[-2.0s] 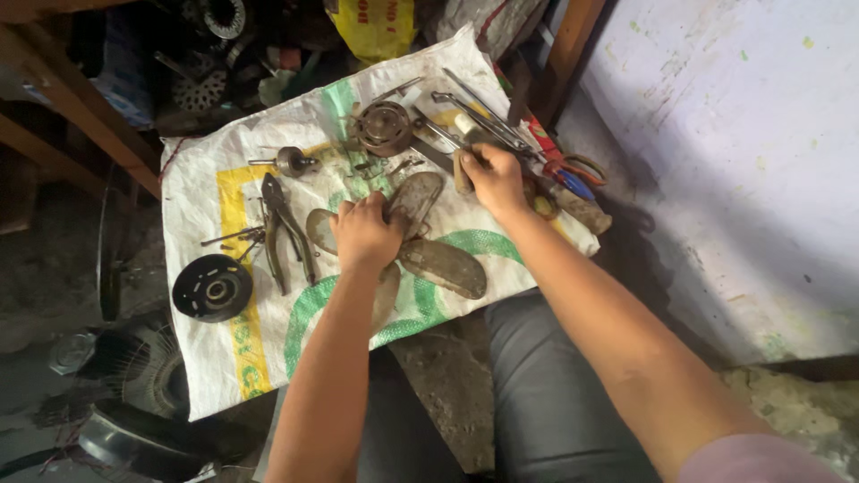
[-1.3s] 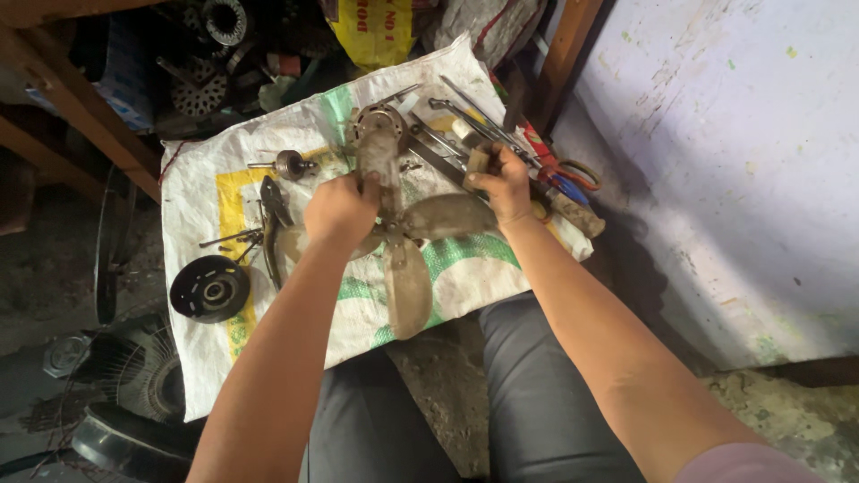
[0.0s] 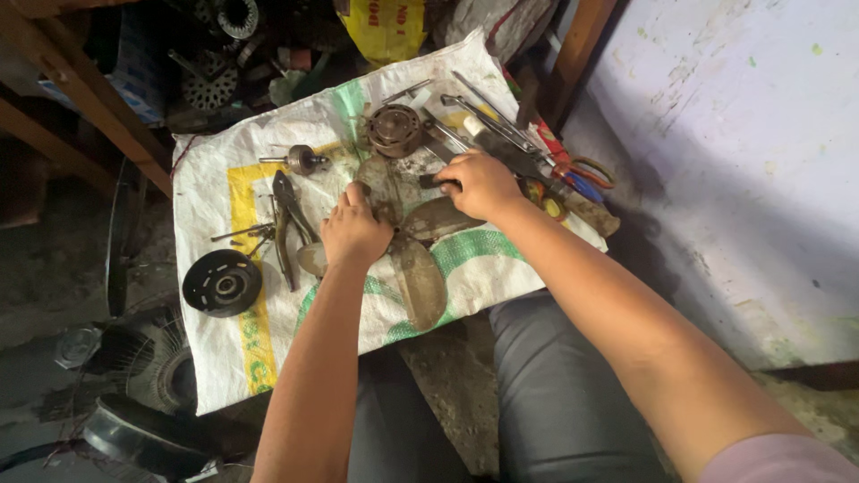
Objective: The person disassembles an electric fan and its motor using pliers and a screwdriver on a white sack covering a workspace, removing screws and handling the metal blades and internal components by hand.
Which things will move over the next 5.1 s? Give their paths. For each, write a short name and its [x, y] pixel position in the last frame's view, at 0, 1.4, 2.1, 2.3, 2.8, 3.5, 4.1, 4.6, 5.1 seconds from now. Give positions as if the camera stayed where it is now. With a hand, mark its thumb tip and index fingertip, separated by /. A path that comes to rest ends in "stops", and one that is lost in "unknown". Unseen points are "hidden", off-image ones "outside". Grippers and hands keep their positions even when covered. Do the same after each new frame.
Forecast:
folded piece of sandpaper: [431, 181] [435, 188] [460, 206] [458, 211] [441, 214] [433, 211] hidden hidden hidden
left hand: [379, 218]/[357, 189] [437, 198]/[420, 200] [418, 225]/[401, 194] [415, 235]/[404, 210] [411, 228]/[400, 212] [416, 232]/[399, 216] [415, 232]/[386, 205] [417, 232]/[394, 205] [417, 230]/[403, 211]
right hand: [445, 190]/[439, 178] [444, 206]/[444, 190] [472, 213]/[466, 194] [458, 219]/[461, 206] [442, 216]/[438, 206] [446, 211]/[434, 207] [431, 222]/[417, 214] [452, 201]/[438, 191] [433, 216]/[428, 211]

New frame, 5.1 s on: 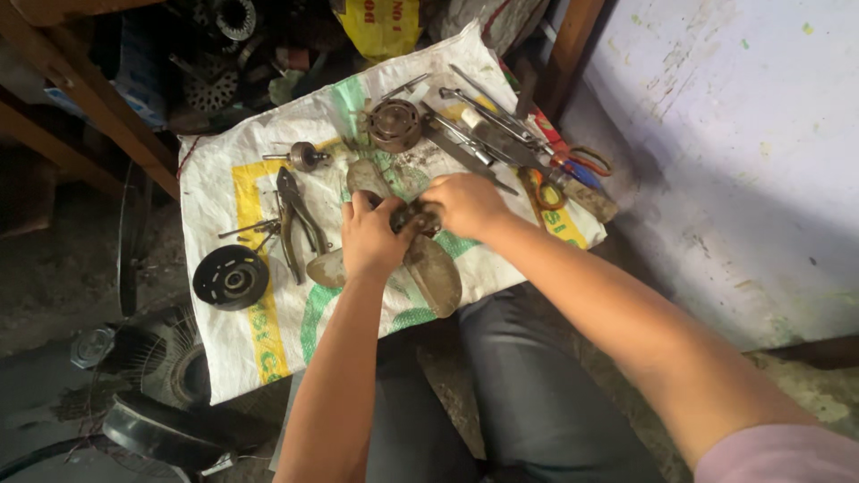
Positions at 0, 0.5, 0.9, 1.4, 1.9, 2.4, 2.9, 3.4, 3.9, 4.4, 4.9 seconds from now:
right hand: [432, 210]/[428, 206] [441, 217]/[437, 207] [458, 212]/[452, 206] [459, 192]/[461, 192] [438, 203]/[431, 199] [450, 191]/[445, 183] [454, 207]/[447, 203] [461, 192]/[457, 188] [453, 191]/[448, 188] [454, 202]/[453, 199] [461, 204]/[462, 201]

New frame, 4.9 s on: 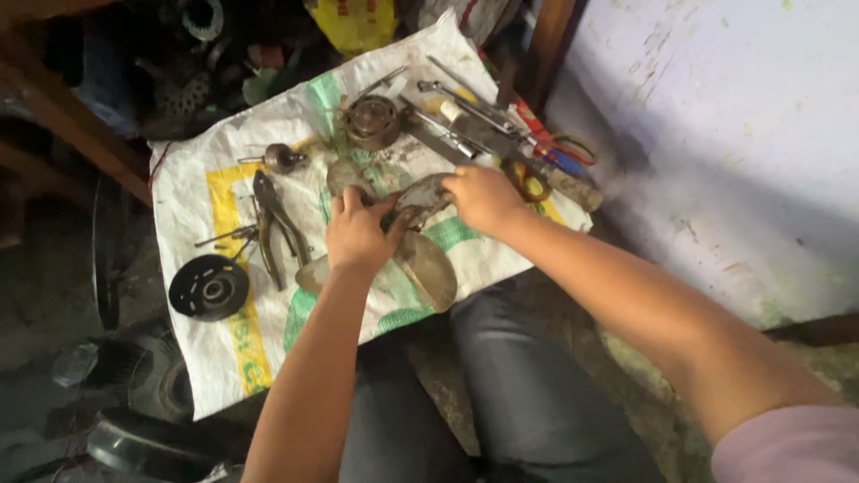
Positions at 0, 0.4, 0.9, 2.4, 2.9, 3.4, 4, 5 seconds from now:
four-bladed fan propeller: [389, 228] [390, 229] [373, 236] [384, 238] stops
large knife with worn handle: [528, 158] [528, 158] [531, 154] [454, 215] [435, 204] [433, 198] [434, 201] [437, 192]
left hand: [406, 218]/[395, 198] [404, 215]/[394, 194] [386, 213]/[354, 212] [400, 208]/[387, 200] [399, 213]/[384, 209] [398, 212]/[383, 207] [400, 215]/[387, 206] [395, 216]/[377, 203]
right hand: [450, 199]/[450, 195] [443, 194]/[443, 189] [530, 177]/[527, 157] [455, 224]/[432, 205] [431, 205]/[423, 199] [429, 203]/[421, 197] [438, 211]/[419, 192] [437, 202]/[417, 188]

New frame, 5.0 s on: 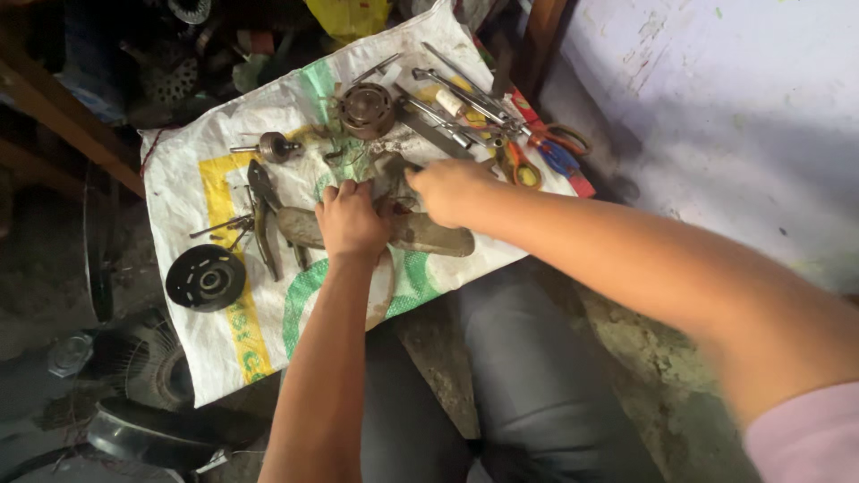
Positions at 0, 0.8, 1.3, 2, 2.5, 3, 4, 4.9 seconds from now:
four-bladed fan propeller: [377, 228] [378, 228] [376, 229] [376, 229] [376, 230] [377, 228] [374, 230] [390, 217]
large knife with worn handle: [429, 181] [433, 181] [431, 195] [419, 187] [414, 187] [436, 184] [443, 194] [500, 129]
left hand: [387, 206]/[369, 192] [389, 204]/[373, 193] [387, 204]/[357, 186] [390, 207]/[360, 187] [386, 209]/[366, 186] [385, 214]/[372, 190] [383, 205]/[368, 190] [352, 238]/[344, 217]
right hand: [429, 191]/[410, 177] [443, 197]/[412, 171] [443, 213]/[412, 185] [410, 203]/[396, 183] [409, 200]/[397, 180] [451, 205]/[420, 174] [455, 216]/[419, 187] [497, 150]/[483, 111]

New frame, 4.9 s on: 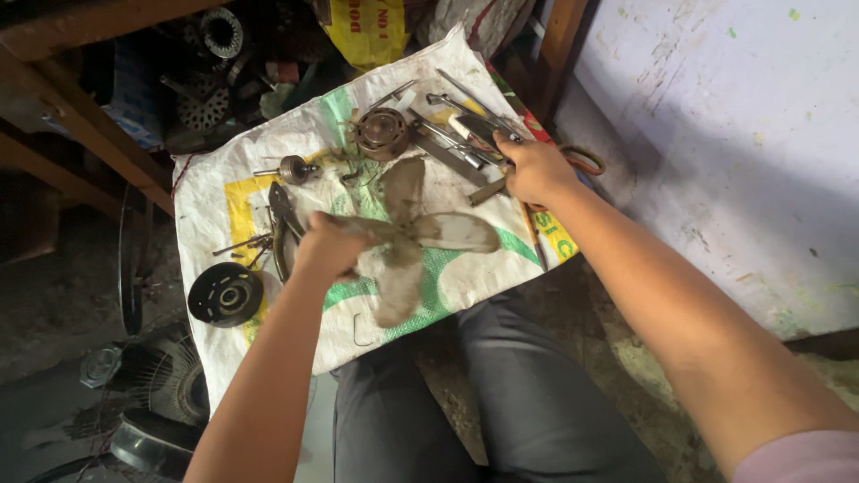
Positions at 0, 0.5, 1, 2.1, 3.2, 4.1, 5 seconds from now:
large knife with worn handle: [513, 150] [476, 180] [459, 208] [444, 214] [440, 213] [457, 192] [445, 204]
left hand: [366, 253]/[360, 233] [425, 237]/[403, 219] [422, 239]/[400, 212] [423, 239]/[404, 219] [424, 241]/[410, 224] [423, 238]/[403, 218] [423, 241]/[400, 227]
right hand: [509, 170]/[496, 133] [476, 199]/[457, 177] [439, 209]/[447, 193] [430, 222]/[441, 217] [437, 225]/[435, 207] [448, 212]/[440, 181] [456, 223]/[425, 203]

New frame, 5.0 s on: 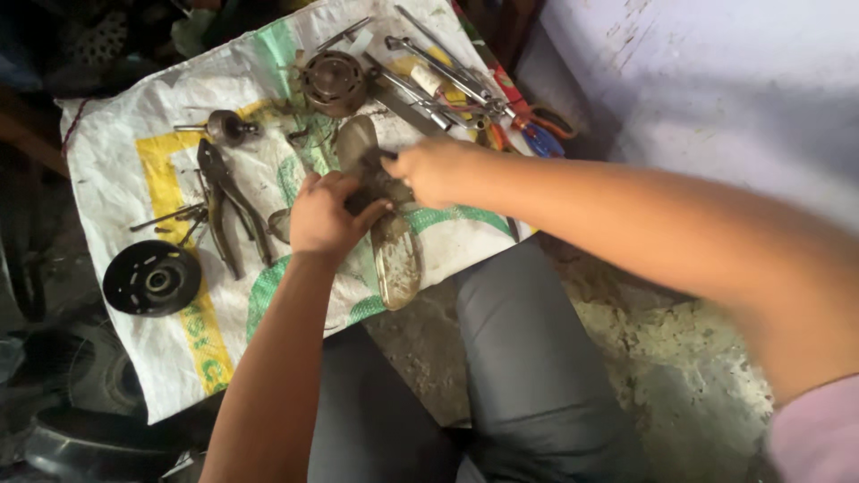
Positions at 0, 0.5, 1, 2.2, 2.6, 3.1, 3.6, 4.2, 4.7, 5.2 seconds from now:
large knife with worn handle: [409, 166] [404, 161] [385, 149] [407, 103] [374, 104] [438, 124] [451, 166] [432, 166] [425, 153] [412, 143]
left hand: [388, 210]/[361, 195] [387, 207]/[365, 190] [386, 204]/[365, 189] [384, 199]/[356, 185] [384, 197]/[354, 180] [365, 179]/[340, 163] [360, 169]/[331, 157] [359, 177]/[329, 164] [351, 171]/[329, 163] [354, 169]/[328, 154]
right hand: [423, 188]/[387, 166] [412, 178]/[381, 156] [381, 163]/[357, 144] [447, 91]/[396, 86] [384, 91]/[369, 79] [489, 131]/[451, 114] [475, 193]/[452, 166] [455, 189]/[429, 163] [442, 170]/[421, 146] [419, 169]/[409, 151]

